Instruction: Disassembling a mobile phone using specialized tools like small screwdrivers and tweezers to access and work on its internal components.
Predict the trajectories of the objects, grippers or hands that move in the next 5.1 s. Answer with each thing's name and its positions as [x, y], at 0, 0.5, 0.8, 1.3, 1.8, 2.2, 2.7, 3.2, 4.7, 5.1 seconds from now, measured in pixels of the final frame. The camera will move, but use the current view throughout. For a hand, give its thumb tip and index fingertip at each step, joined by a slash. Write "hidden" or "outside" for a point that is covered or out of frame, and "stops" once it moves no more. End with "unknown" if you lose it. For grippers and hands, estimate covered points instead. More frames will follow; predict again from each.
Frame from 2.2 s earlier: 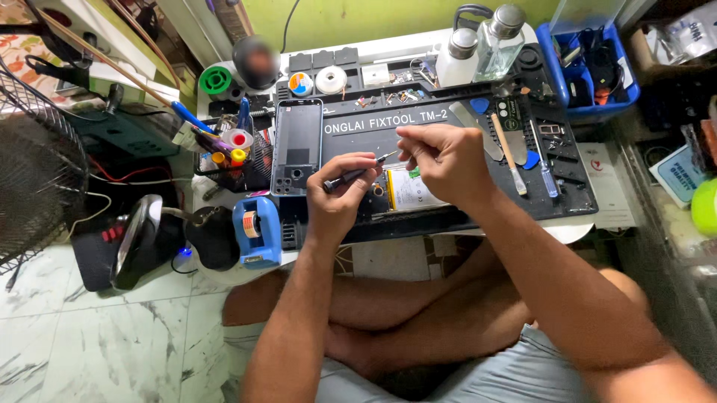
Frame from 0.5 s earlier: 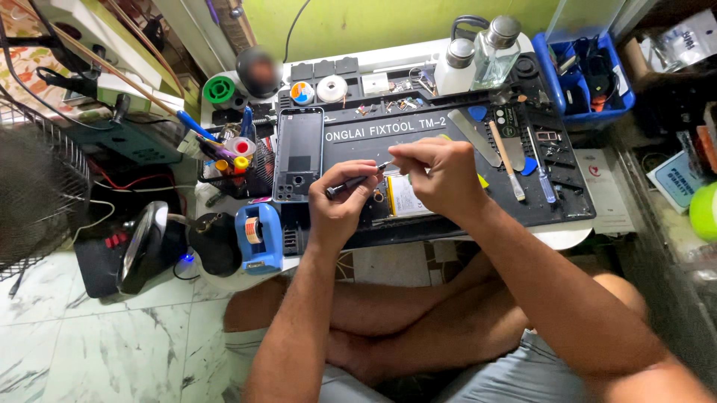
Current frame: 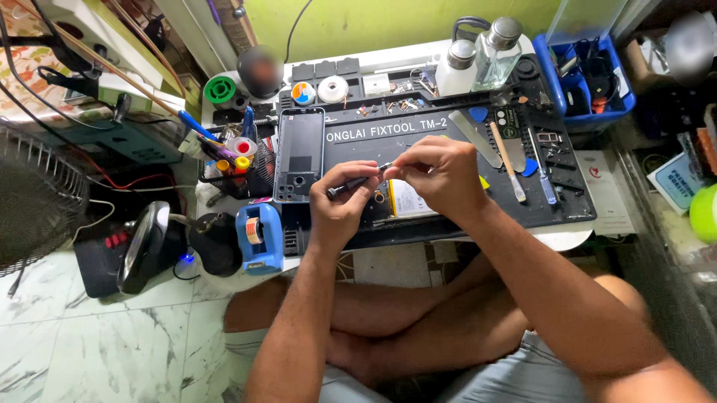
left hand: [377, 178]/[377, 171] [377, 177]/[377, 171] [377, 178]/[377, 173] [376, 178]/[376, 173] [377, 178]/[377, 173] [377, 179]/[377, 172] [378, 177]/[378, 171] [377, 178]/[377, 172] [373, 177]/[360, 166] [374, 177]/[362, 161]
right hand: [393, 165]/[395, 165] [402, 152]/[389, 147] [393, 162]/[390, 162] [392, 160]/[390, 168] [391, 162]/[392, 166] [397, 160]/[388, 163] [396, 161]/[393, 164] [416, 149]/[424, 159] [394, 175]/[391, 173] [396, 174]/[390, 180]

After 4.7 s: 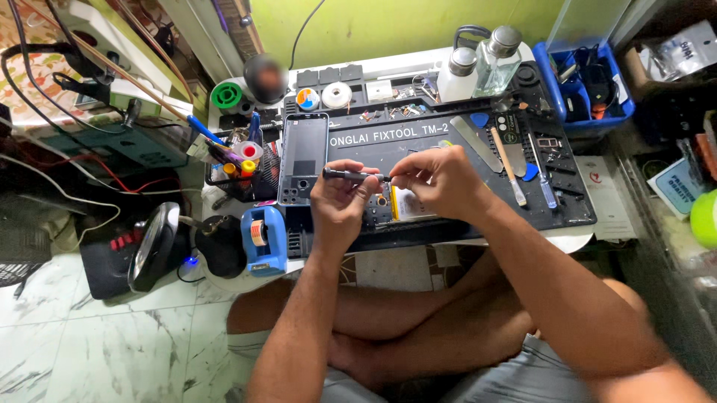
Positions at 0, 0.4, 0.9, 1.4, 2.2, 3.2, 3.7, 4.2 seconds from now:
right hand: [396, 178]/[393, 177] [398, 177]/[392, 183] [395, 178]/[392, 185] [397, 176]/[393, 189] [390, 192]/[388, 188] [391, 184]/[387, 177] [399, 164]/[396, 178] [398, 183]/[391, 174]

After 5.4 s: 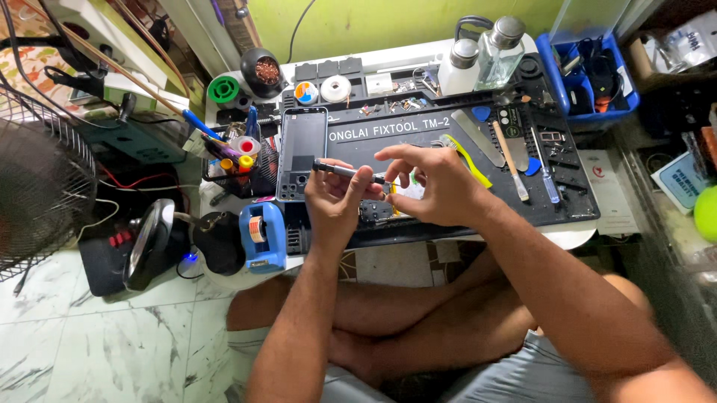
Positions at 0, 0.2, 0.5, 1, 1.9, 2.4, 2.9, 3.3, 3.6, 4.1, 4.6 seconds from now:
black precision screwdriver: [350, 172] [349, 172] [352, 173] [354, 172] [356, 174] [356, 173] [377, 176] [420, 139] [403, 146] [395, 150] [389, 151]
left hand: [367, 169]/[353, 170] [368, 170]/[354, 171] [373, 172]/[357, 171] [371, 172]/[354, 166] [376, 177]/[358, 169] [374, 178]/[360, 162] [406, 185]/[395, 169] [365, 175]/[371, 148] [377, 193]/[380, 160] [378, 193]/[376, 170] [379, 194]/[376, 172]
right hand: [389, 196]/[373, 156] [389, 195]/[375, 158] [393, 185]/[383, 169] [415, 178]/[399, 170] [407, 189]/[399, 193] [397, 184]/[394, 192] [384, 188]/[381, 153] [406, 135]/[407, 139] [392, 151]/[399, 147] [384, 164]/[382, 127] [385, 156]/[384, 141]

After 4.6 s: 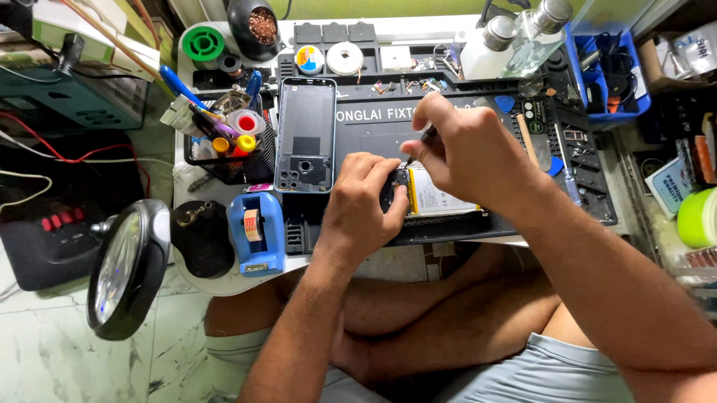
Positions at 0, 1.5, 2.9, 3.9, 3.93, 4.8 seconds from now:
black precision screwdriver: [423, 140] [445, 143] [477, 125] [450, 144] [449, 144] [431, 149]
left hand: [401, 187]/[399, 162] [400, 171]/[400, 170] [395, 149]/[401, 145] [397, 175]/[402, 168] stops
right hand: [416, 145]/[420, 128] [427, 144]/[439, 118] [462, 131]/[475, 102] [433, 151]/[440, 122] [433, 151]/[439, 122] [416, 155]/[424, 138]

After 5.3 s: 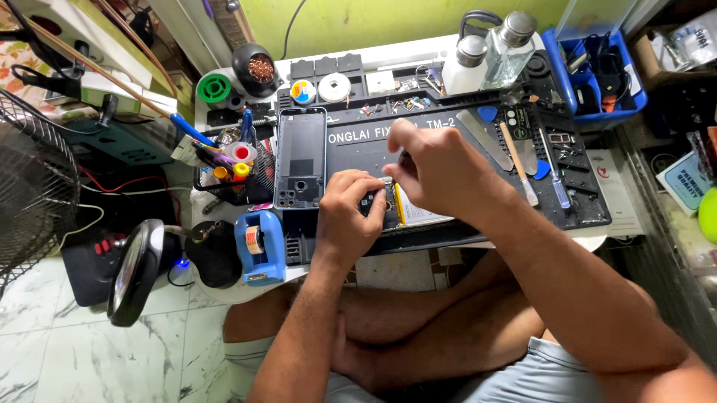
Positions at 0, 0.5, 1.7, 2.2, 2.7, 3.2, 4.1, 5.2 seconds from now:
black precision screwdriver: [403, 160] [404, 155] [400, 182] [405, 173] [414, 171] [409, 175] [428, 162] [412, 201]
left hand: [382, 190]/[385, 184] [378, 191]/[383, 184] [372, 163]/[373, 168] [363, 167]/[369, 161] [375, 163]/[370, 164] [363, 155]/[365, 159] [385, 193]/[385, 193] [361, 165]/[364, 161]
right hand: [394, 169]/[393, 150] [395, 169]/[392, 141] [394, 190]/[398, 178] [402, 191]/[397, 168] [399, 180]/[402, 162] [394, 189]/[397, 161] [411, 168]/[418, 147] [398, 215]/[404, 190]

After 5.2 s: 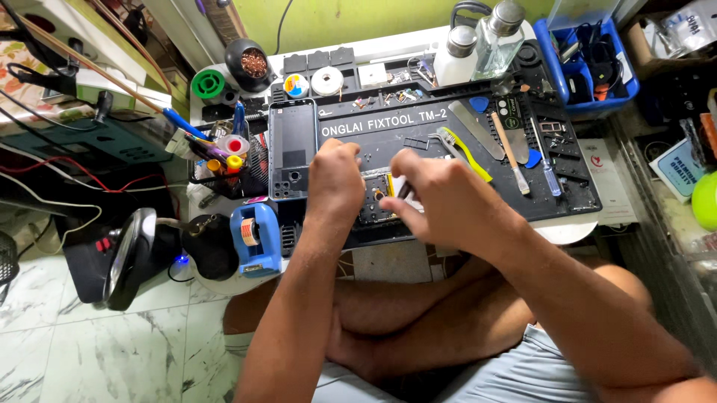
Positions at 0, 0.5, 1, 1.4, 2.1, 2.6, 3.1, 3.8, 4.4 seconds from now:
black precision screwdriver: [403, 190] [403, 189] [411, 174] [406, 181] [439, 142] [430, 149] [396, 186] [379, 196] hidden
left hand: [354, 157]/[357, 153] [380, 199]/[378, 198] [387, 214]/[386, 201] [384, 220]/[385, 212] [366, 158]/[369, 164] [361, 152]/[364, 151] [357, 194]/[356, 185] [358, 208]/[362, 200] [359, 206]/[360, 198]
right hand: [390, 204]/[394, 179] [391, 203]/[400, 180] [402, 189]/[396, 159] [401, 194]/[394, 168] [420, 147]/[435, 125] [411, 155]/[422, 132] [382, 195]/[380, 166] [369, 206]/[359, 186] [365, 207]/[359, 193]

